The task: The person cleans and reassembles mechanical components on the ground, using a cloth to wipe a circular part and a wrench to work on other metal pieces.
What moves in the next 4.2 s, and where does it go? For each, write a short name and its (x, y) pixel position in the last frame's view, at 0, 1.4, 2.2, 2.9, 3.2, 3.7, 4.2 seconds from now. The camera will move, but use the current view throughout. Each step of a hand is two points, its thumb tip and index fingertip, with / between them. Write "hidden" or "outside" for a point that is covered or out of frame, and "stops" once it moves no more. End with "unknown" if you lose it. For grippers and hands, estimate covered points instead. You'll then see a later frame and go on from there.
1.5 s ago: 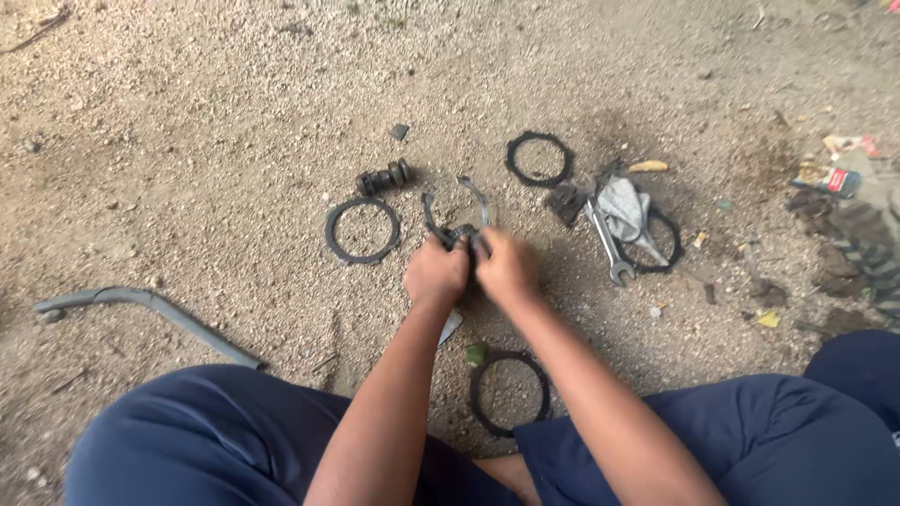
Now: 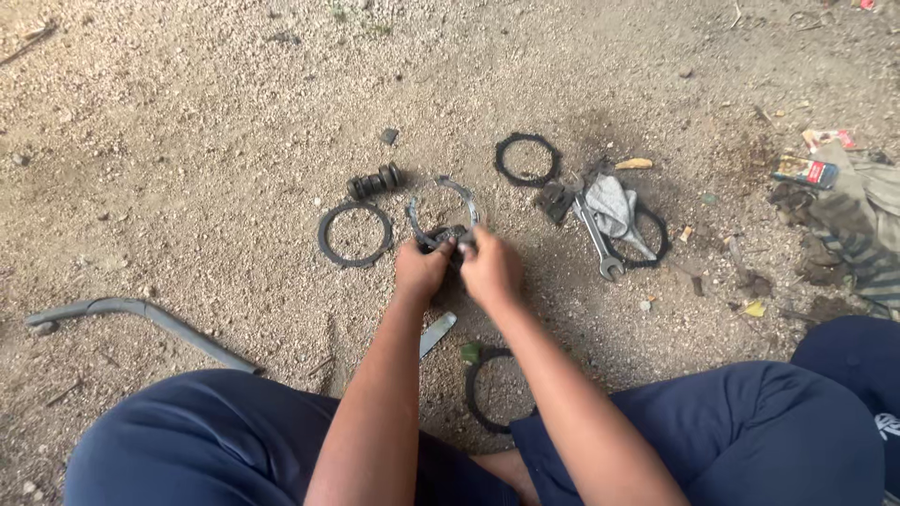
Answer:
short dark scraper tool: (467, 243) (457, 247) (472, 231) (467, 237) (476, 247) (501, 239) hidden
left hand: (451, 244)/(435, 249) (446, 251)/(435, 248) (450, 251)/(439, 247) (455, 248)/(439, 240) (452, 252)/(440, 244) (428, 241)/(410, 241) (418, 254)/(406, 254)
right hand: (468, 249)/(469, 245) (465, 255)/(465, 245) (469, 243)/(472, 232) (471, 236)/(475, 233) (476, 253)/(478, 234) (496, 241)/(509, 222) (462, 249)/(459, 241)

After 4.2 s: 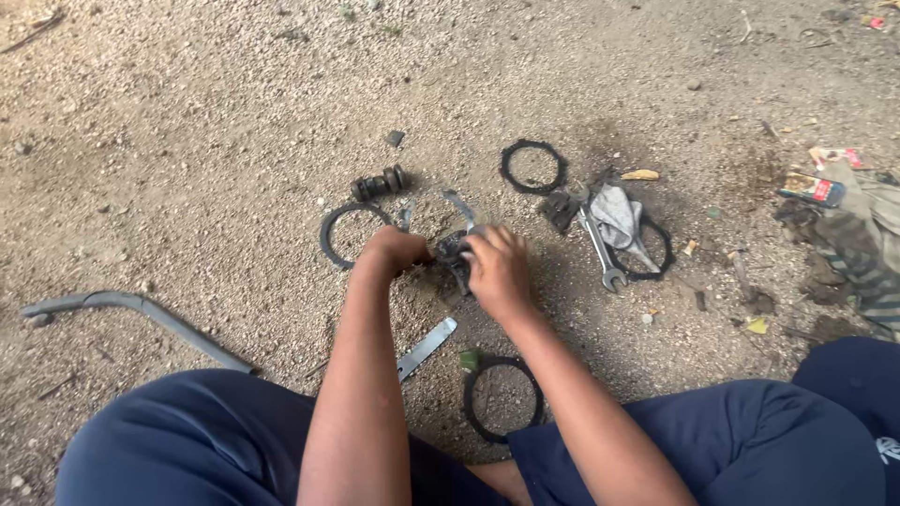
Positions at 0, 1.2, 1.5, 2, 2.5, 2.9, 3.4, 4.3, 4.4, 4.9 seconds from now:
broken C-shaped metal clutch plate: (437, 225) (452, 216) stops
left hand: (424, 257)/(412, 256) (447, 243)/(430, 246) (446, 242)/(427, 231) (448, 239)/(439, 242) (445, 238)/(434, 241) (446, 239)/(437, 241) (449, 239)/(439, 243) (458, 247)/(447, 246) stops
right hand: (470, 255)/(467, 247) (481, 247)/(487, 230) (478, 248)/(482, 235) (472, 253)/(475, 249) (475, 242)/(479, 236) (477, 244)/(487, 235) (473, 254)/(479, 248) (479, 247)/(487, 239) (476, 248)/(483, 233) (480, 241)/(488, 239)

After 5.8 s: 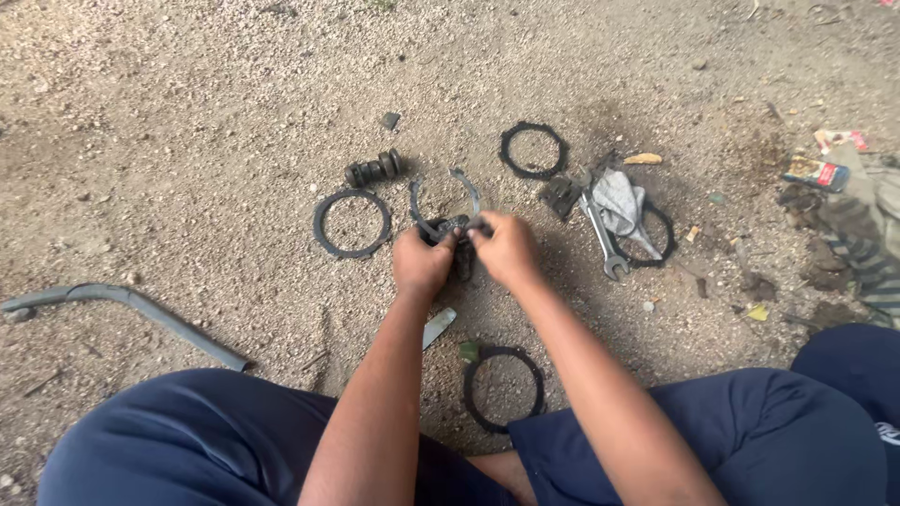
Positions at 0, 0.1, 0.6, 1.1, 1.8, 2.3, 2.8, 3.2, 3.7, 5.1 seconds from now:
right hand: (475, 238)/(474, 232) (471, 236)/(472, 225) (471, 232)/(478, 216) (477, 225)/(482, 212) (473, 231)/(475, 223) (475, 238)/(478, 228) (479, 230)/(484, 215) (472, 240)/(471, 225) (476, 228)/(480, 212) (470, 219)/(472, 209)

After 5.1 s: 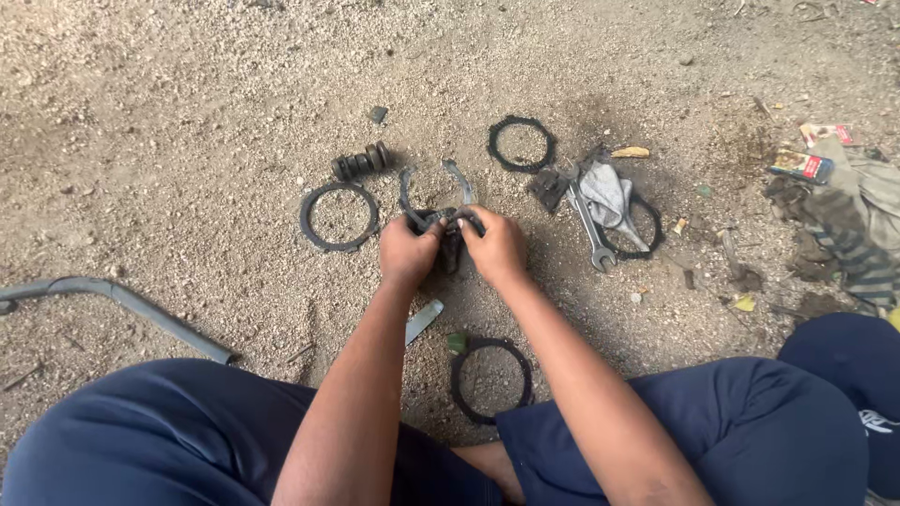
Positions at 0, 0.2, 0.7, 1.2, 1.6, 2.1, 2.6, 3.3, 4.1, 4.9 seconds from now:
right hand: (461, 221)/(463, 211) (463, 226)/(471, 210) (459, 238)/(462, 232) (467, 232)/(479, 217) (455, 236)/(460, 218) (464, 236)/(470, 228) (461, 226)/(468, 218) (461, 237)/(471, 220) (466, 236)/(469, 222) (468, 232)/(470, 213)

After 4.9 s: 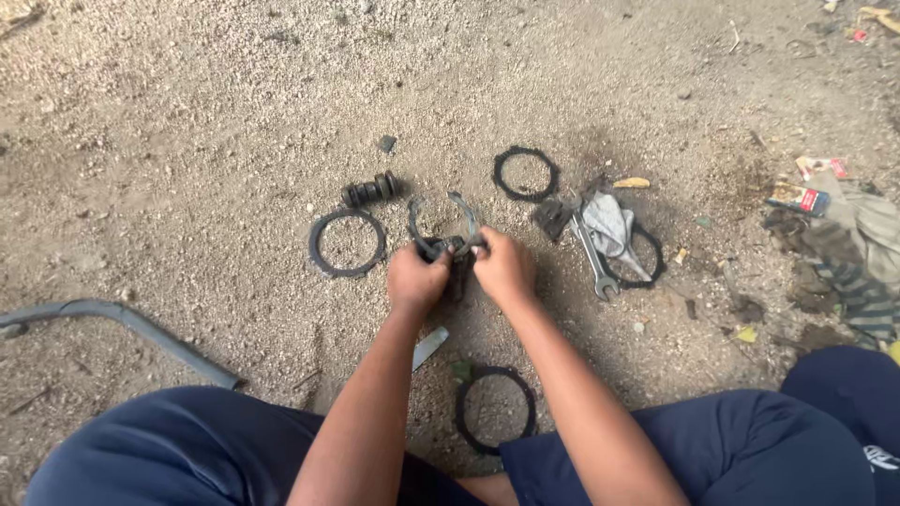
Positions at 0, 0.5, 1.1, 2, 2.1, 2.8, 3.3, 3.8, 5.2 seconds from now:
broken C-shaped metal clutch plate: (444, 226) (446, 228) (454, 221) (490, 229) (487, 232) (492, 214) (492, 277) (463, 228) hidden
short dark scraper tool: (480, 243) (469, 246) (540, 283) (581, 342) stops
light grey cloth rag: (607, 226) (607, 226) (607, 226) (607, 226) (607, 226) (633, 243) (627, 274) (551, 267) (518, 261)
left hand: (451, 255)/(434, 257) (450, 253)/(434, 252) (420, 230)/(432, 241) (447, 234)/(449, 241) (448, 232)/(453, 240) (452, 215)/(459, 225) (488, 233)/(476, 248) (494, 250)/(522, 213) (498, 234)/(498, 221)
right hand: (474, 255)/(476, 235) (471, 249)/(469, 233) (544, 309)/(530, 307) (527, 250)/(526, 251) (528, 255)/(526, 249) (676, 224)/(683, 220) (656, 235)/(638, 235) (578, 228)/(551, 224) (535, 244)/(525, 232)

